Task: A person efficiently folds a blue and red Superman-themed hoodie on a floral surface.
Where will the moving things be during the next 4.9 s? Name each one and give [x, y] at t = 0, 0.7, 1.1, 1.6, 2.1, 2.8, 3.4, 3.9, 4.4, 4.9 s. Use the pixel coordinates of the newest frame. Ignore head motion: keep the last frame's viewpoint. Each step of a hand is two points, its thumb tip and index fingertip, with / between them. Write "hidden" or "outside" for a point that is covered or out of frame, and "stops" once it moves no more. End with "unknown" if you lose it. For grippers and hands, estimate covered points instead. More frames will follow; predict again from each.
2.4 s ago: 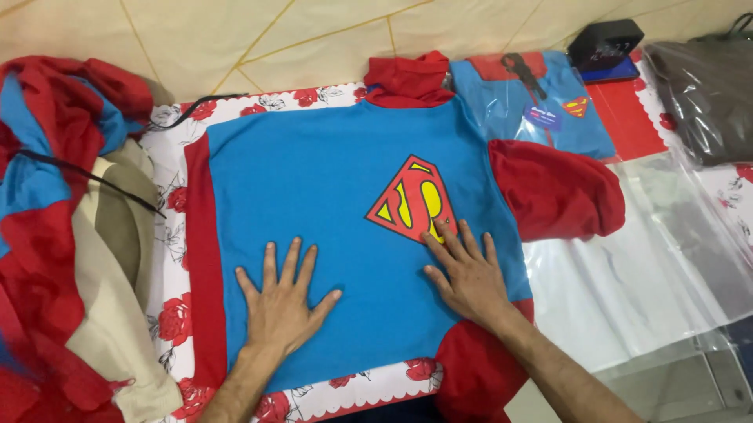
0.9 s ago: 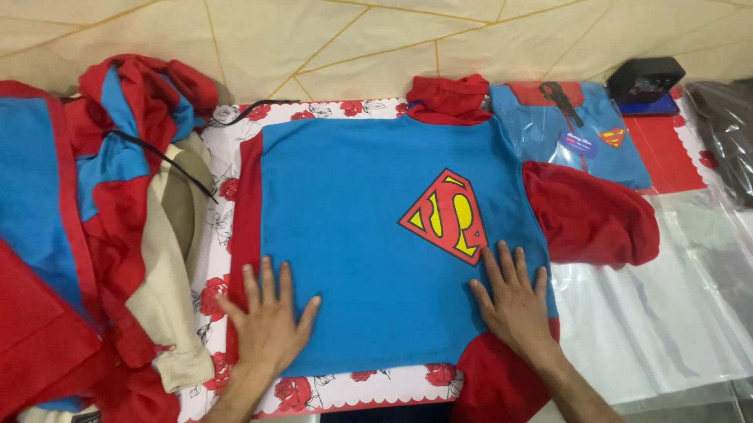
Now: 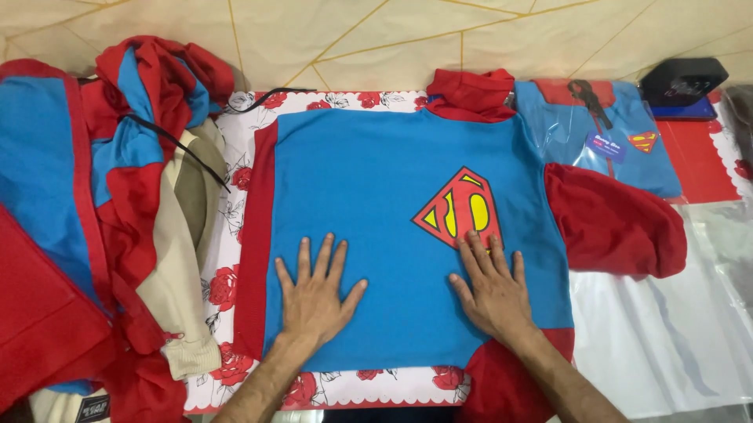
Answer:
left hand: [363, 284]/[344, 244] [397, 257]/[392, 225] [377, 245]/[371, 213] [351, 233]/[340, 203] [377, 191]/[376, 165] [338, 162]/[319, 140] [340, 138]/[307, 116] [277, 118]/[258, 112] [349, 142]/[334, 120] [265, 121]/[266, 119]
right hand: [451, 277]/[457, 241] [400, 262]/[397, 229] [419, 244]/[425, 212] [473, 229]/[483, 201] [391, 204]/[394, 176] [473, 158]/[488, 140] [433, 149]/[443, 129] [468, 146]/[488, 125] [445, 159]/[455, 136] [453, 154]/[467, 135]

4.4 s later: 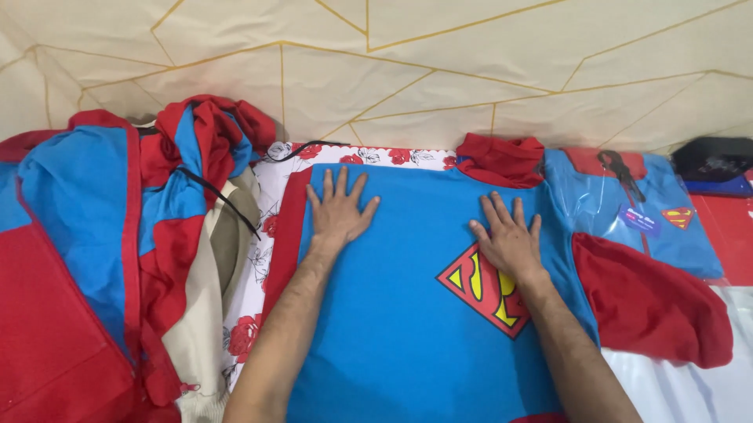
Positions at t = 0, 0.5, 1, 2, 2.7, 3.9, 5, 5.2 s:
left hand: [378, 199]/[365, 176] [298, 172]/[298, 169] [286, 164]/[290, 164] [397, 206]/[379, 178] [343, 182]/[317, 163] [387, 365]/[376, 314] [265, 411]/[285, 388] [293, 420]/[296, 394]
right hand: [471, 222]/[481, 198] [480, 218]/[494, 199] [479, 219]/[495, 200] [471, 221]/[484, 199] [491, 221]/[504, 201] [480, 331]/[492, 286] outside/[595, 411] outside/[594, 414]

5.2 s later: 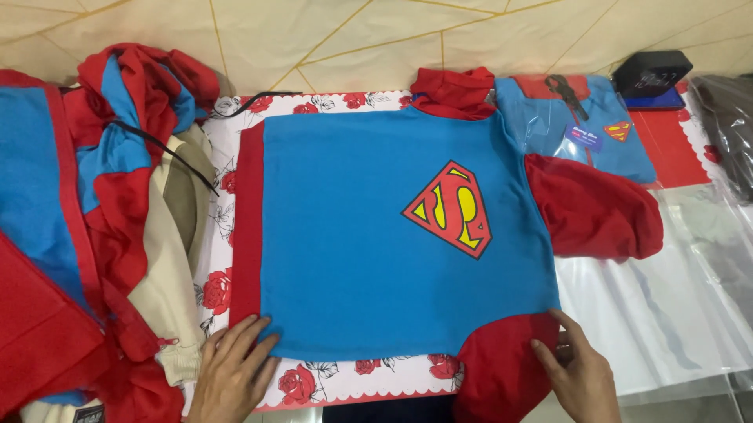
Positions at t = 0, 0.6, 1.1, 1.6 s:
blue and red Superman hoodie: [404, 233] [403, 235] [403, 230] [405, 214]
left hand: [278, 359]/[278, 336] [270, 358]/[272, 341] [253, 325]/[262, 313] [268, 237]/[263, 217]
right hand: [536, 344]/[550, 313] [533, 360]/[528, 334] [557, 342]/[548, 325] [545, 248]/[544, 232]

